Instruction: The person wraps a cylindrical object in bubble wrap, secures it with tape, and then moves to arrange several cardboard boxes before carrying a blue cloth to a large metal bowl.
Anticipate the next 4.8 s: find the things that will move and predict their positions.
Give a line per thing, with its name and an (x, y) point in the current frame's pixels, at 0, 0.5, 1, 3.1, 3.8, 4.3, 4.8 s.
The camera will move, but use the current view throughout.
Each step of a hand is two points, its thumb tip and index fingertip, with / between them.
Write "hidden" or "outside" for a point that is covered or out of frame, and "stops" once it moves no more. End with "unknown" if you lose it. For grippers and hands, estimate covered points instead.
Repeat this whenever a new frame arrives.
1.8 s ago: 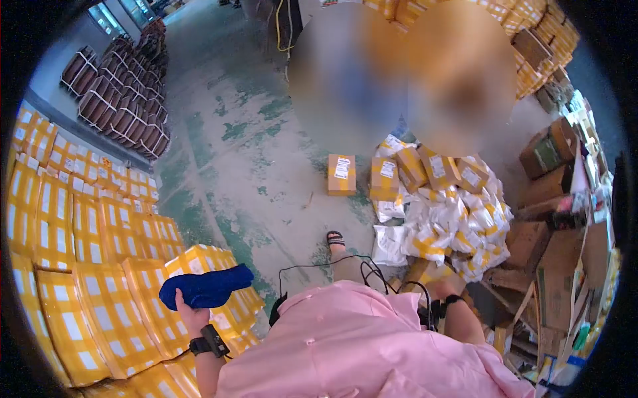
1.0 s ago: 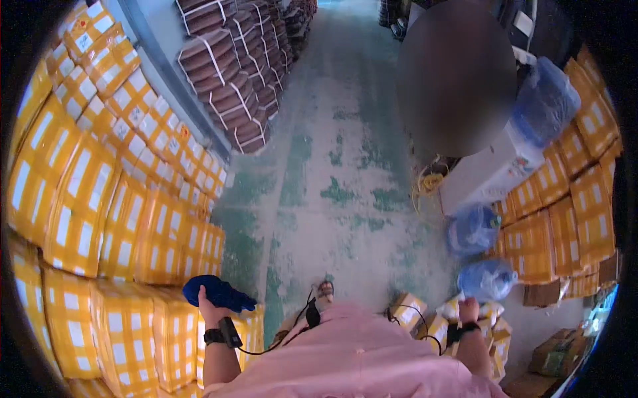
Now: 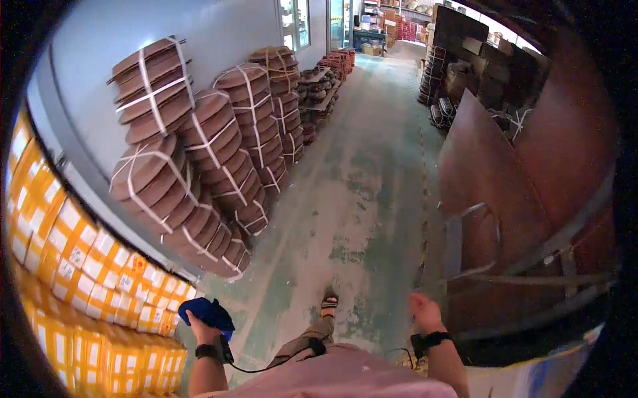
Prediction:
blue cloth: (207, 315) (308, 142) (315, 114) (375, 44) (372, 41) stops
left hand: (186, 306)/(203, 301) (283, 130)/(297, 131) (310, 109)/(305, 111) (369, 41)/(370, 42) stops
right hand: (414, 306)/(417, 303) (436, 238)/(439, 239) (423, 141)/(424, 143) (425, 68)/(425, 72) (411, 58)/(411, 59) (417, 57)/(417, 58) (412, 55)/(411, 57)

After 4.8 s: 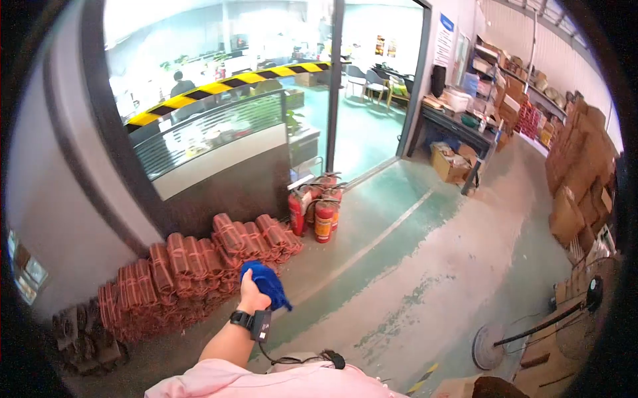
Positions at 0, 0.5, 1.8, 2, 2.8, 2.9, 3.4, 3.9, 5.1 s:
blue cloth: (267, 284) (409, 211) (480, 152) (468, 160) (515, 151) (520, 152) (528, 138) (525, 139) (504, 125)
left hand: (250, 268)/(265, 269) (386, 196)/(396, 198) (479, 145)/(475, 149) (462, 152)/(466, 154) (513, 146)/(513, 150) (517, 146)/(518, 149) (527, 135)/(528, 139) (520, 131)/(519, 132) (486, 123)/(483, 123)
right hand: outside/(448, 397) (502, 335)/(497, 337) (544, 220)/(542, 224) (543, 219)/(542, 219) (546, 226)/(545, 231) (547, 222)/(547, 227) (531, 151)/(530, 150) (528, 137)/(525, 137) (501, 121)/(501, 124)

